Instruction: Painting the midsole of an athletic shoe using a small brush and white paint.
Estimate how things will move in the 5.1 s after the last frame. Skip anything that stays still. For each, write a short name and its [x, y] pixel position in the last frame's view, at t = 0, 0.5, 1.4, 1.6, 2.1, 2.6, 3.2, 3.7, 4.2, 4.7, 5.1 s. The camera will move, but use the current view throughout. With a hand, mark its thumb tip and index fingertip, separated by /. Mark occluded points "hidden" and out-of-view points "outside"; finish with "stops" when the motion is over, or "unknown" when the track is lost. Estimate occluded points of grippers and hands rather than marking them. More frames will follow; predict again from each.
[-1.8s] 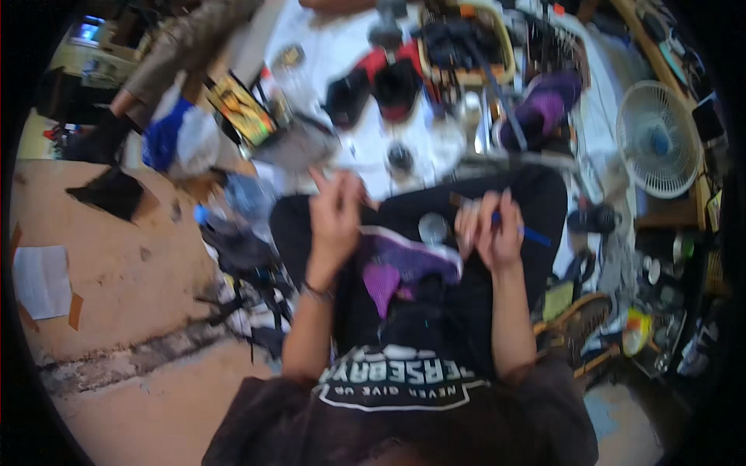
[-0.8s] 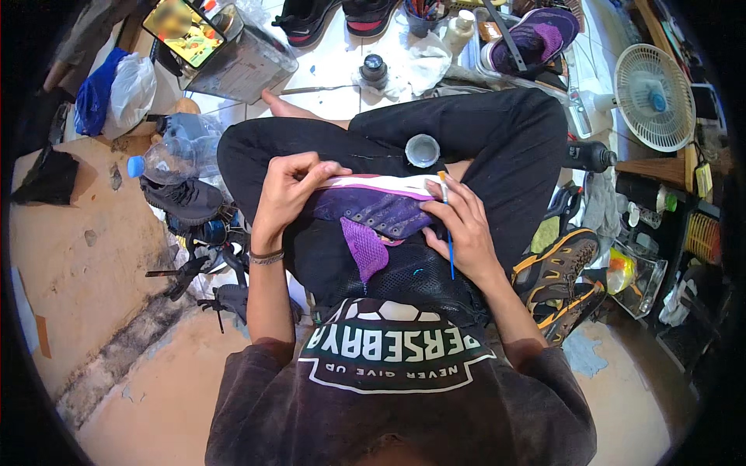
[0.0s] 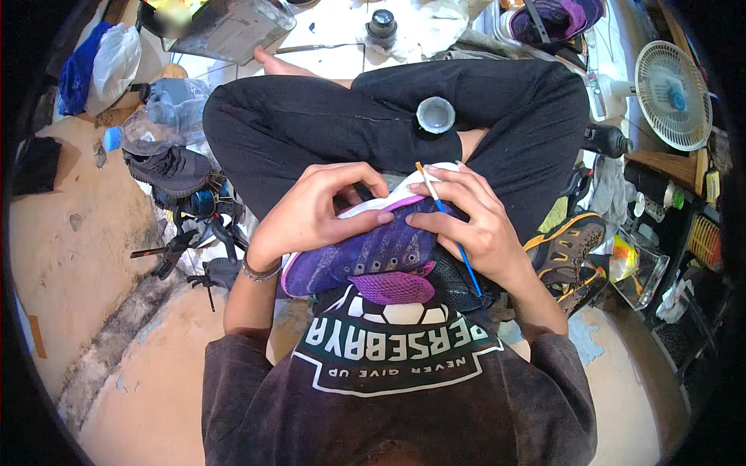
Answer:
purple athletic shoe with white midsole: [373, 239] [369, 228] [397, 256] [398, 253] [396, 253] [394, 256] [367, 233] [360, 220] [366, 209] stops
small blue-handled paintbrush: [450, 230] [452, 213] [466, 251] [464, 246] [469, 242] [481, 245] [440, 218] [533, 113] [492, 103] [465, 121] [465, 119]
left hand: [384, 214]/[383, 195] [383, 194]/[385, 185] [383, 259]/[397, 239] [385, 261]/[396, 235] [389, 262]/[391, 235] [393, 261]/[394, 213] [369, 219]/[378, 185] [367, 206]/[379, 185] [356, 202]/[373, 181] [362, 200]/[375, 181] [363, 201]/[376, 181]
right hand: [438, 236]/[419, 219] [434, 222]/[419, 198] [435, 279]/[430, 245] [442, 264]/[426, 238] [445, 263]/[429, 242] [440, 262]/[435, 247] [425, 225]/[406, 206] [506, 107]/[477, 100] [468, 106]/[469, 108] [454, 123]/[454, 116] [451, 126]/[454, 118]

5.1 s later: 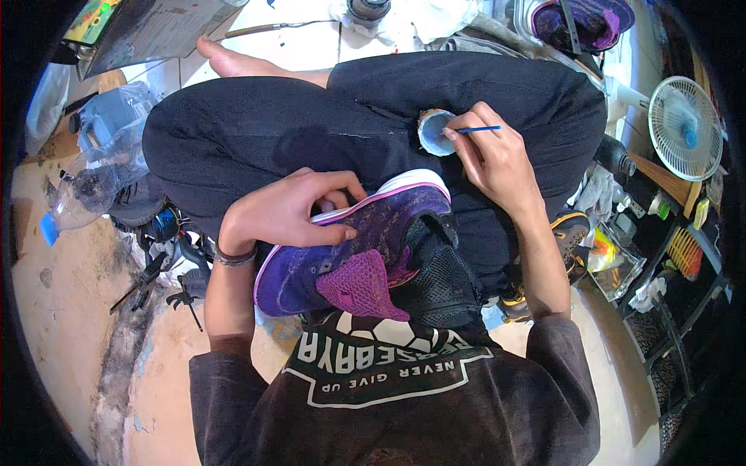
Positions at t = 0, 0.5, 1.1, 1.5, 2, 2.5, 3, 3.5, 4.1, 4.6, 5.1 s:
purple athletic shoe with white midsole: [356, 243] [356, 244] [368, 271] [357, 257] [346, 263] [352, 269] [339, 248] [332, 243] stops
small blue-handled paintbrush: [469, 130] [483, 123] [520, 129] [511, 203] [456, 219] [457, 211] [424, 207] [390, 226] [400, 216] [403, 242] [406, 243]
left hand: [351, 235]/[362, 205] [351, 238]/[363, 206] [364, 280]/[373, 231] [351, 252]/[362, 213] [344, 250]/[334, 216] [361, 323]/[352, 271] [329, 271]/[338, 253] [336, 272]/[343, 256] stops
right hand: [451, 137]/[456, 129] [458, 127]/[463, 126] [495, 123]/[498, 136] [494, 202]/[486, 194] [418, 221]/[424, 215] [432, 200]/[435, 192] [381, 209]/[379, 193] [346, 235]/[350, 222] [359, 226]/[361, 213] [369, 236]/[359, 223] [383, 241]/[365, 230]

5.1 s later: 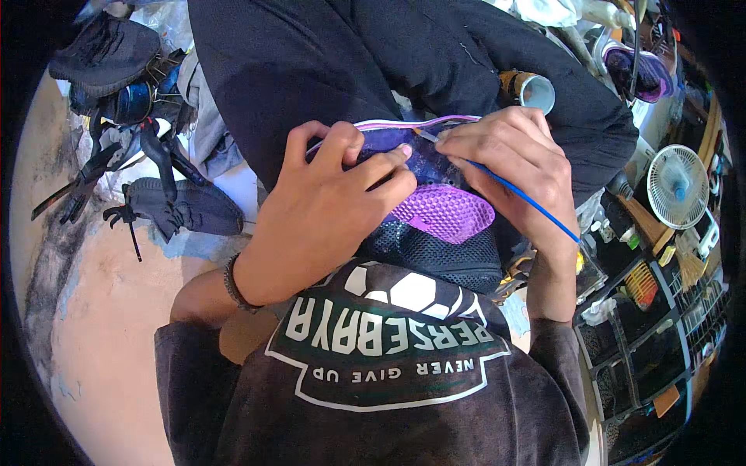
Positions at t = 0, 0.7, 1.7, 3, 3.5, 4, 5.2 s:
purple athletic shoe with white midsole: [394, 157] [396, 156] [395, 156] [395, 155] [395, 155] [424, 191] [424, 219]
small blue-handled paintbrush: [499, 178] [503, 162] [506, 153] [502, 156] [490, 152] [569, 169] [507, 182]
left hand: [375, 195]/[395, 174] [371, 198]/[394, 175] [369, 199]/[396, 174] [365, 201]/[395, 173] [367, 200]/[394, 175] [383, 224]/[392, 215] [394, 246]/[403, 245]
right hand: [463, 170]/[456, 150] [452, 155]/[448, 140] [447, 151]/[442, 134] [452, 155]/[446, 138] [442, 150]/[437, 138] [523, 157]/[523, 143] [472, 213]/[447, 166]

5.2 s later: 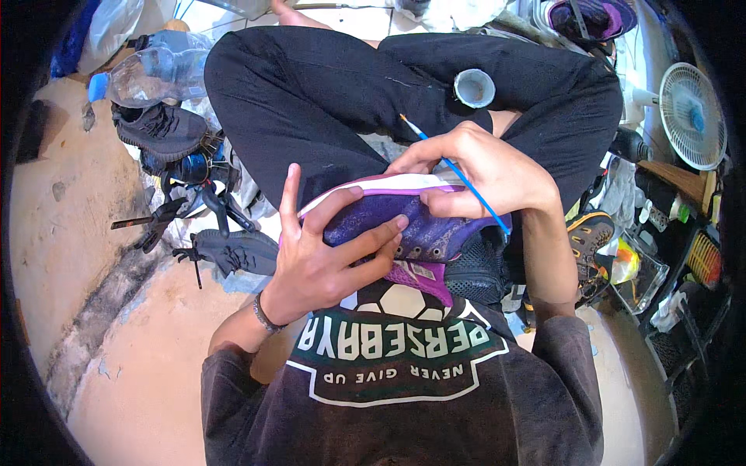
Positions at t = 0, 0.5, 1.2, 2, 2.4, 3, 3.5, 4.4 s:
purple athletic shoe with white midsole: [390, 221] [367, 108] [350, 115] [341, 115] [364, 103] stops
small blue-handled paintbrush: [457, 171] [662, 139] hidden [555, 95] [530, 112] [531, 97] [529, 91] [563, 79]
left hand: [380, 253]/[387, 251] [337, 165]/[342, 133] [350, 74]/[329, 74] [320, 96]/[331, 79] [449, 102]/[454, 74] [452, 96]/[446, 86] [440, 77]/[439, 63] [384, 71]/[377, 85]
right hand: [426, 205]/[401, 174] [690, 208]/[597, 223] unknown

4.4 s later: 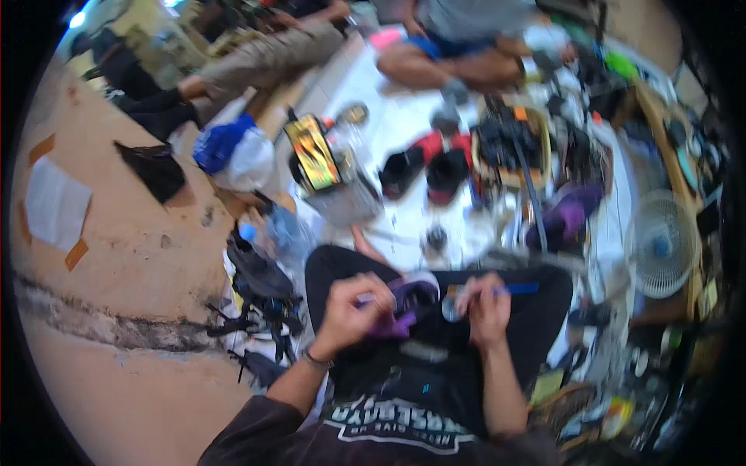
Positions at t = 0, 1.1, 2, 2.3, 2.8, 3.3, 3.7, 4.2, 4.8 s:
purple athletic shoe with white midsole: [394, 305] [394, 305] [394, 305] [394, 305] [394, 305] [394, 305] [394, 305] [390, 338] [404, 360]
small blue-handled paintbrush: [499, 290] [472, 308] [485, 301] [502, 306] [506, 310] [502, 306] [534, 303] [466, 278] [483, 309]
left hand: [387, 298]/[385, 304] [310, 245]/[317, 258] [320, 248]/[322, 259] [321, 246]/[322, 257] [326, 249]/[330, 254] [353, 264]/[353, 258] [392, 274]/[381, 276] [399, 343]/[398, 307] [418, 367]/[421, 335]
right hand: [483, 287]/[470, 291] [460, 310]/[469, 307] [472, 301]/[478, 302] [478, 295]/[483, 302] [510, 295]/[504, 308] [489, 298]/[491, 307] [532, 294]/[527, 306] [482, 275]/[469, 275] [496, 306]/[482, 303]

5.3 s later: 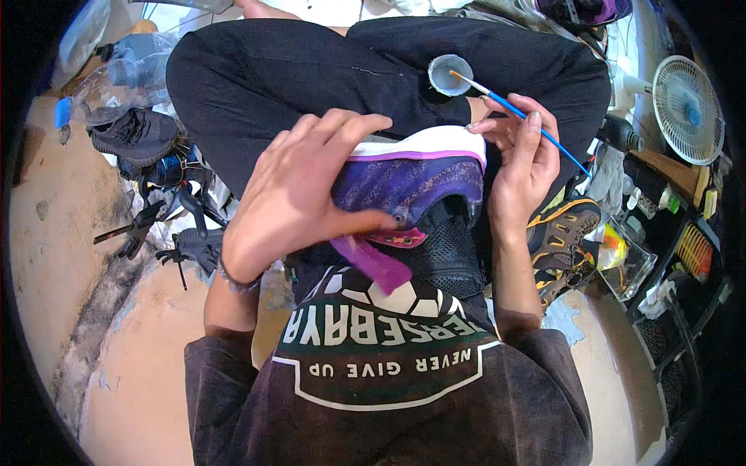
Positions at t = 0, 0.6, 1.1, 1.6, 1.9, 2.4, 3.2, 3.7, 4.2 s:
purple athletic shoe with white midsole: [379, 186] [374, 192] [374, 197] [380, 206] [376, 199] [372, 195] [370, 178] [374, 178] [354, 161]
small blue-handled paintbrush: [522, 116] [506, 192] [490, 217] [476, 229] [490, 215] [494, 208] [508, 187] [477, 197] [503, 91]
left hand: [384, 213]/[389, 133] [357, 246]/[399, 208] [362, 257]/[399, 217] [368, 265]/[397, 229] [368, 257]/[396, 218] [350, 239]/[396, 209] [347, 218]/[385, 190] [349, 220]/[387, 191] [315, 190]/[348, 159]
right hand: [535, 115]/[509, 98] [502, 191]/[501, 177] [467, 213]/[472, 202] [452, 237]/[454, 219] [460, 208]/[462, 198] [463, 200]/[462, 189] [470, 176]/[470, 165] [442, 181]/[444, 169] [476, 92]/[481, 83]

